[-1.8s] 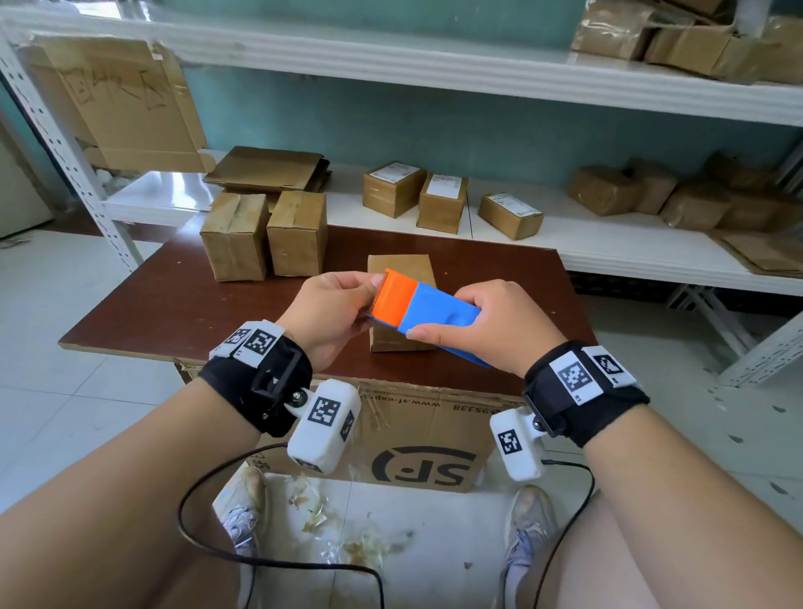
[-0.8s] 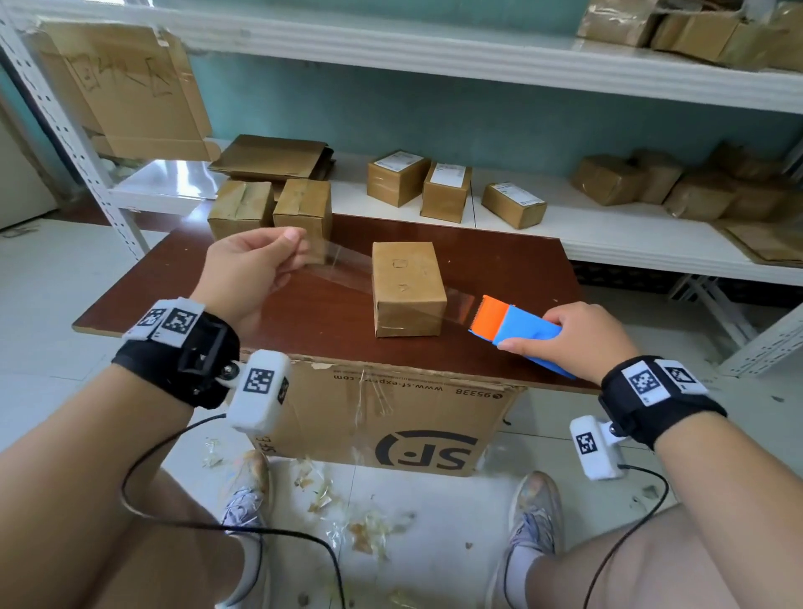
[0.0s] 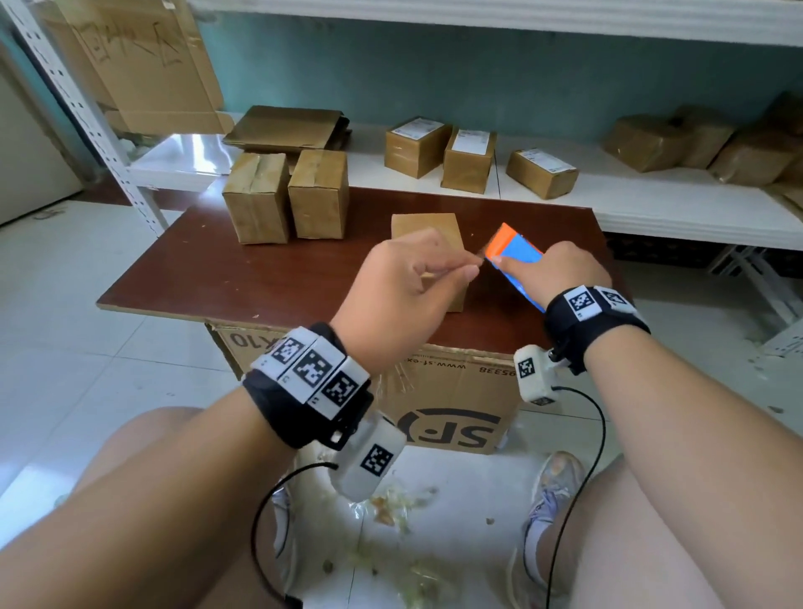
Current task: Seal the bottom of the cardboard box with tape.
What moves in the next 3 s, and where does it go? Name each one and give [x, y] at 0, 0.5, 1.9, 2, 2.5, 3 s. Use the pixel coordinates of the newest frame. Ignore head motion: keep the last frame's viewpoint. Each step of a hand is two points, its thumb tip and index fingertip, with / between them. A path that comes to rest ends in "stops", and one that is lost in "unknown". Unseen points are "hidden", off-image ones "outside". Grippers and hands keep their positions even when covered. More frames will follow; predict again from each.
strip of clear tape: [481, 255] [432, 283] [412, 197] [411, 203] [422, 220] [428, 230]
left hand: [464, 264]/[475, 257] [443, 244]/[446, 248] [326, 165]/[331, 164] [326, 177]/[329, 176] [344, 208]/[345, 206] [356, 222]/[353, 223]
right hand: [497, 256]/[544, 278] [492, 257]/[546, 265] [489, 196]/[496, 215] [496, 196]/[504, 215] [489, 204]/[499, 225] [494, 214]/[503, 233]

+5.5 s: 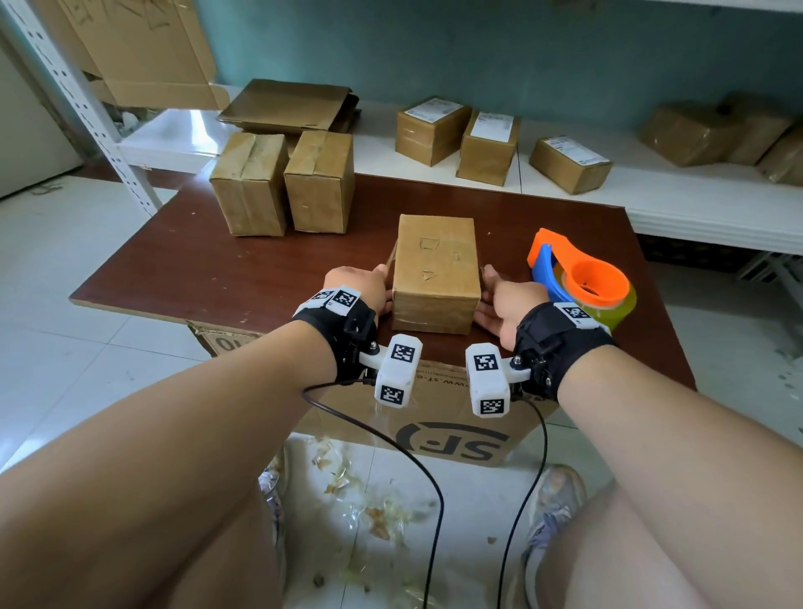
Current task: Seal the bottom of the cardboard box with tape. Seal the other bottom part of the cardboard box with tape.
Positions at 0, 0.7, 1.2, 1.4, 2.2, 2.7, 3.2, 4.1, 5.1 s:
blue and orange tape dispenser: [583, 281] [583, 281] [583, 281] [583, 281] [583, 281] [583, 281] [583, 281] [623, 225] [527, 292]
small cardboard box with pen marks: [435, 272] [447, 240] [450, 210] [454, 211] [447, 204] [440, 273] [445, 272] [464, 272] [464, 272]
left hand: [395, 273]/[358, 254] [381, 222]/[383, 237] [377, 197]/[380, 214] [383, 205]/[386, 220] [415, 229]/[425, 228] [380, 262]/[390, 257] [408, 256]/[402, 264] [486, 208]/[492, 207] [434, 205]/[446, 214]
right hand: [480, 270]/[480, 275] [498, 232]/[493, 258] [491, 217]/[486, 249] [496, 206]/[488, 238] [508, 188]/[501, 211] [487, 221]/[488, 230] [511, 227]/[516, 230] [608, 204]/[627, 252] [509, 237]/[576, 301]

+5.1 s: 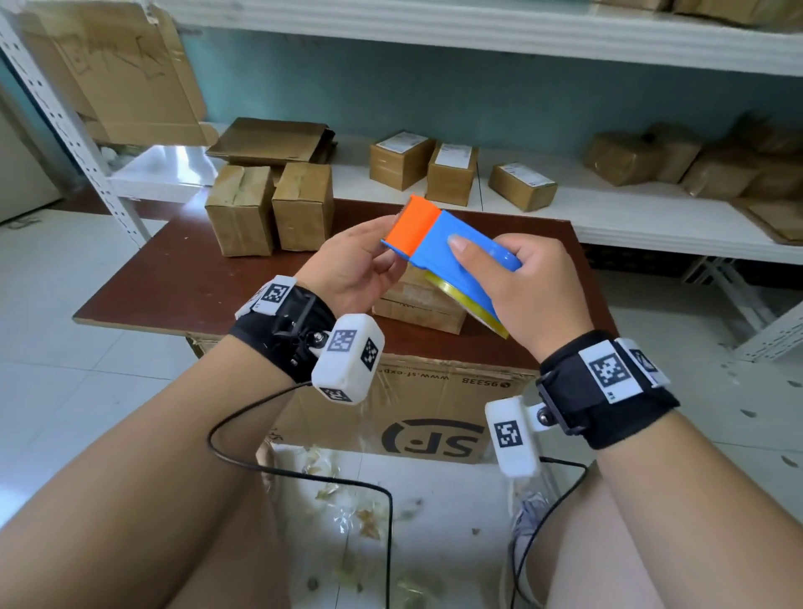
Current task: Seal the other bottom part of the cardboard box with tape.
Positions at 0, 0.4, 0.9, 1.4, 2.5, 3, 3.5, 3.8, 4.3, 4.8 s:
blue and orange tape dispenser: [448, 260] [436, 271] [440, 292] [425, 318] [426, 308] [417, 320] [430, 336] [436, 339] [447, 340] [471, 348]
left hand: [401, 221]/[411, 227] [390, 248]/[403, 248] [388, 270]/[403, 274] [374, 281]/[387, 283] [385, 252]/[385, 265] [387, 272]/[388, 278] [393, 286]/[399, 289] [386, 292]/[398, 294] [389, 294]/[401, 298] [390, 280]/[396, 287]
right hand: [457, 240]/[511, 287] [441, 257]/[495, 298] [442, 291]/[475, 306] [435, 311]/[443, 330] [444, 347]/[433, 324] [447, 301]/[415, 316] [438, 312]/[435, 344] [445, 330]/[454, 355] [452, 335]/[470, 362] [480, 357]/[510, 373]

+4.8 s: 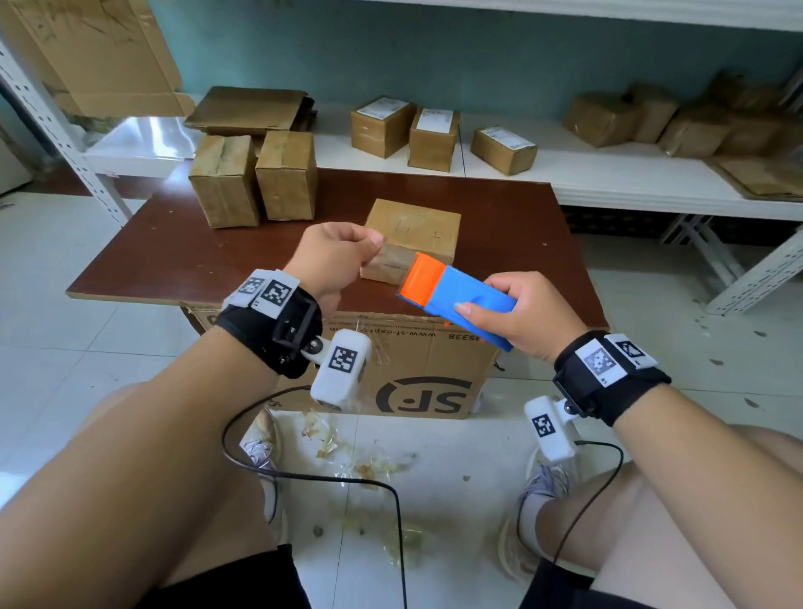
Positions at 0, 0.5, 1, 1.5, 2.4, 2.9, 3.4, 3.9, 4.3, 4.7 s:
blue and orange tape dispenser: [453, 296] [493, 318] [540, 302] [537, 248] [522, 261] stops
strip of clear tape: [394, 257] [374, 262] [399, 248] [469, 248] [389, 174] [353, 232] [333, 255] [389, 225] [336, 206] [343, 193]
left hand: [376, 238]/[381, 246] [314, 211]/[319, 217] [298, 204]/[303, 211] [432, 243]/[434, 244] [365, 151]/[373, 152] [316, 152]/[321, 152] [275, 145]/[275, 149] [375, 149]/[382, 152] [304, 109]/[312, 111] [264, 119]/[258, 122]
right hand: [462, 304]/[490, 319] [502, 327]/[530, 339] [540, 309]/[578, 329] [538, 243]/[564, 274] [369, 275]/[365, 259] [379, 321]/[387, 322] [428, 346]/[441, 351] [405, 296]/[390, 245] [363, 278]/[371, 270] [417, 236]/[424, 249]

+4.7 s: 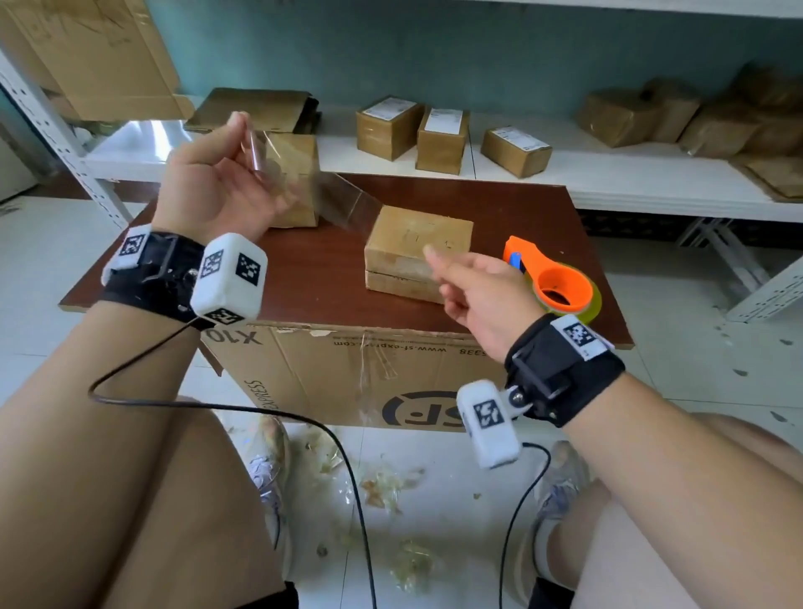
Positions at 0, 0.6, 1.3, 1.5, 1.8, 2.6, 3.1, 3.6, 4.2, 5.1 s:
small cardboard box with pen marks: [417, 251] [417, 251] [425, 251] [436, 253] [442, 272] [425, 280] [423, 266] [423, 266] [423, 266] [431, 258]
strip of clear tape: [348, 205] [414, 218] [410, 216] [416, 208] [416, 224] [424, 242] [407, 217] [414, 206] [415, 204] [419, 217]
left hand: [260, 125]/[254, 129] [328, 178]/[327, 177] [327, 180]/[329, 179] [343, 186]/[351, 186] [361, 185]/[362, 188] [354, 211]/[358, 217] [312, 174]/[316, 177] [311, 168]/[312, 170] [326, 161]/[325, 159] [340, 195]/[343, 195]
right hand: [427, 250]/[435, 263] [499, 242]/[517, 248] [490, 241]/[502, 248] [490, 244]/[491, 250] [491, 222]/[488, 235] [491, 254]/[491, 252] [503, 244]/[502, 247] [510, 224]/[516, 225] [499, 246]/[496, 249] [499, 215]/[507, 218]

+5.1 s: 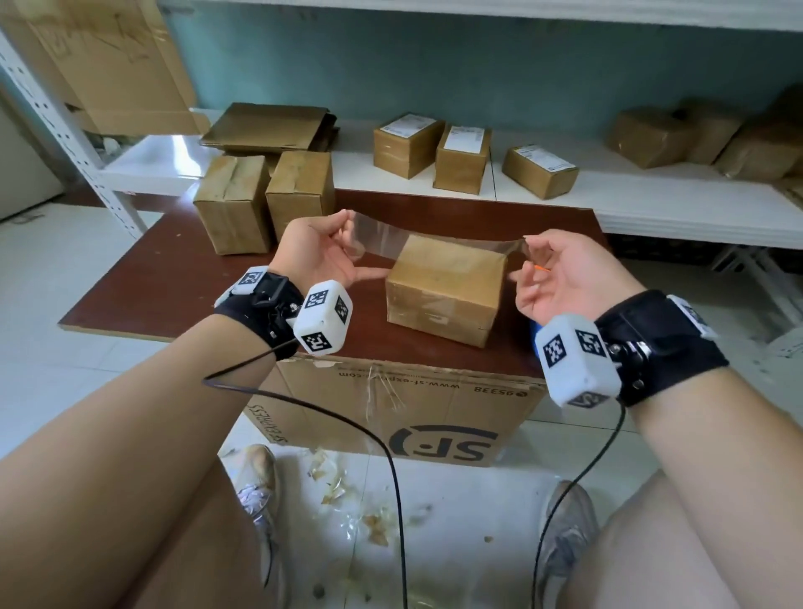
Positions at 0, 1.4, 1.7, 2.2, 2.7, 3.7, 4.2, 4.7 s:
small cardboard box with pen marks: [445, 289] [444, 294] [440, 313] [440, 315] [446, 318] [438, 316] [446, 312] [449, 324]
strip of clear tape: [434, 245] [436, 244] [430, 270] [433, 276] [431, 296] [439, 312] [442, 303] [439, 314]
left hand: [350, 218]/[352, 219] [347, 187]/[346, 186] [359, 211]/[364, 210] [360, 214]/[360, 213] [357, 244]/[348, 250] [426, 303]/[345, 266] [352, 255]/[346, 267] [395, 266]/[375, 271]
right hand: [522, 245]/[531, 249] [528, 234]/[535, 239] [502, 258]/[515, 261] [508, 266]/[507, 273] [507, 288]/[520, 292] [493, 290]/[505, 297] [517, 277]/[525, 292] [474, 314]/[524, 302]

